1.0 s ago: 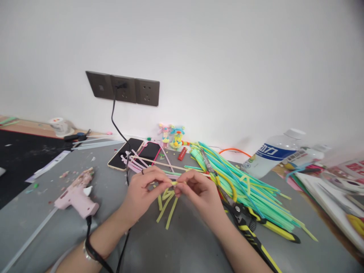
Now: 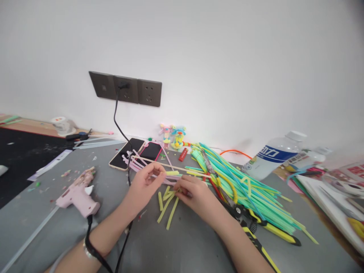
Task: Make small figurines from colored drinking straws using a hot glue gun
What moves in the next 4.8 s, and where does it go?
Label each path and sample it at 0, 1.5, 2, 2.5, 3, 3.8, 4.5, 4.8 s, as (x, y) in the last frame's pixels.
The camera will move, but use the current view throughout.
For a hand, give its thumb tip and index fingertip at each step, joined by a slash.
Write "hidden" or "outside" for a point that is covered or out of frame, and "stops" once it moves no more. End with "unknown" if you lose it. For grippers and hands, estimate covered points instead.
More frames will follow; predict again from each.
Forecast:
short folded yellow-green straw: (172, 174) (176, 181) stops
yellow-green straw: (166, 207) (203, 175) stops
left hand: (166, 172)/(164, 177) (172, 181)/(172, 180) (172, 182)/(173, 182) (171, 182)/(171, 184) (171, 181)/(170, 180) (169, 183)/(164, 190) (168, 182)/(168, 186) (169, 183)/(169, 189)
right hand: (178, 191)/(174, 194) (187, 173)/(190, 179) (185, 174)/(189, 179) (185, 175)/(188, 180) (182, 178)/(183, 183) (184, 179)/(185, 183) (185, 177)/(185, 180) (183, 177)/(184, 179)

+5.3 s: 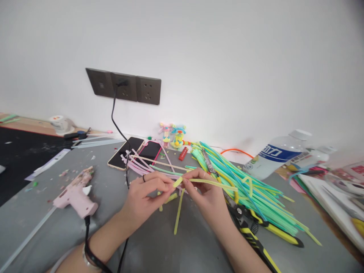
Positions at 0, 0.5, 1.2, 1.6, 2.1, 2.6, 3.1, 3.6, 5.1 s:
short folded yellow-green straw: (177, 183) (180, 199) (174, 204) stops
yellow-green straw: (205, 181) (207, 183) (197, 186) (194, 190) (184, 198) (183, 200) (178, 201) (188, 187) (182, 184)
left hand: (171, 186)/(170, 195) (174, 196)/(175, 199) (179, 190)/(173, 199) (177, 189)/(169, 198) (166, 176)/(161, 189) (168, 174)/(160, 190) (169, 174)/(161, 188) (170, 173)/(166, 186) (184, 192)/(177, 200)
right hand: (182, 178)/(183, 182) (188, 177)/(185, 181) (178, 189)/(176, 191) (175, 191)/(176, 194) (173, 192)/(165, 190) (175, 192)/(171, 196) (168, 195)/(168, 194) (180, 184)/(178, 187) (178, 183)/(177, 191)

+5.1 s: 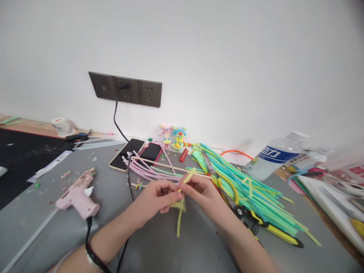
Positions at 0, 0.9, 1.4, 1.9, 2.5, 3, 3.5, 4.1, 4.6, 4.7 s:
yellow-green straw: (184, 184) (182, 194) (181, 198) (184, 207) (185, 211) (182, 202) (183, 201) (182, 195) stops
left hand: (185, 193)/(178, 201) (190, 200)/(187, 207) (187, 201)/(185, 205) (187, 213)/(188, 212) (189, 221)/(186, 222) (189, 207)/(179, 210) (188, 203)/(181, 207) (184, 195)/(176, 198) (180, 186)/(174, 194) (180, 187)/(174, 194)
right hand: (179, 184)/(178, 191) (190, 212)/(181, 196) (184, 223)/(177, 193) (186, 229)/(181, 205) (182, 213)/(184, 214) (180, 197)/(180, 200) (180, 196)/(181, 199) (182, 189)/(182, 193) stops

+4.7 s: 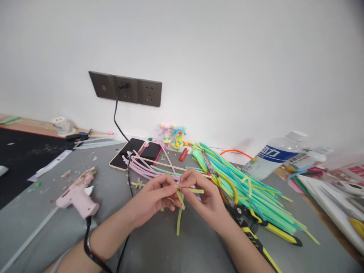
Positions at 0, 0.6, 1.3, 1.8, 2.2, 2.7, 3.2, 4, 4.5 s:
yellow-green straw: (183, 192) (183, 188) (181, 186) (179, 183) (180, 185) (178, 180) (174, 180) (176, 180) (179, 186)
left hand: (180, 186)/(174, 193) (181, 186)/(177, 192) (171, 190)/(179, 193) (179, 192)/(178, 182) (176, 190)/(175, 189) (180, 183)/(175, 190) (177, 178)/(172, 184) (177, 185)/(169, 182) (174, 182)/(161, 182)
right hand: (182, 187)/(182, 193) (182, 181)/(184, 187) (184, 182)/(184, 185) (182, 181)/(183, 185) (179, 184)/(182, 188) (177, 183)/(181, 188) (178, 181)/(182, 187) (177, 184)/(178, 184) (177, 186)/(178, 190)

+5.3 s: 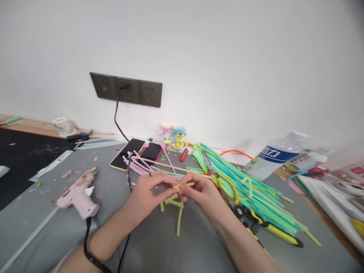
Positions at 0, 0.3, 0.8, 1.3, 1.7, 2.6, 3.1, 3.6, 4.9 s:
yellow-green straw: (179, 187) (179, 188) (177, 186) (178, 187) (177, 196) (177, 210) (176, 203) (175, 198) (179, 189)
left hand: (176, 188)/(179, 187) (176, 189)/(179, 189) (173, 184)/(176, 186) (180, 189)/(177, 192) (183, 195)/(179, 201) (184, 204)/(176, 208) (182, 196)/(173, 200) (180, 190)/(173, 195) (177, 182)/(173, 188)
right hand: (176, 186)/(180, 188) (178, 187)/(180, 190) (179, 184)/(179, 186) (180, 184)/(181, 189) (177, 185)/(181, 197) (176, 196)/(175, 200) (179, 187)/(177, 190) (181, 188)/(179, 192) (177, 190)/(173, 187)

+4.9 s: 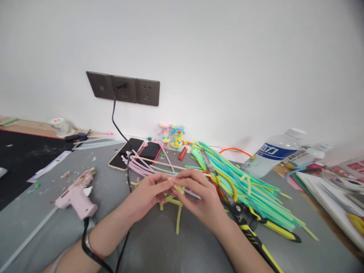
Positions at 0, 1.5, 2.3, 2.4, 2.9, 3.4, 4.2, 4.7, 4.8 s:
left hand: (176, 181)/(172, 187) (172, 182)/(173, 186) (172, 182)/(174, 184) (172, 183)/(174, 185) stops
right hand: (176, 189)/(172, 185) (178, 183)/(178, 187) (178, 185)/(178, 189) (177, 185)/(177, 190) (175, 185)/(180, 188) (178, 180)/(181, 183) (178, 180)/(178, 183) (177, 182)/(177, 183) (177, 183)/(177, 183)

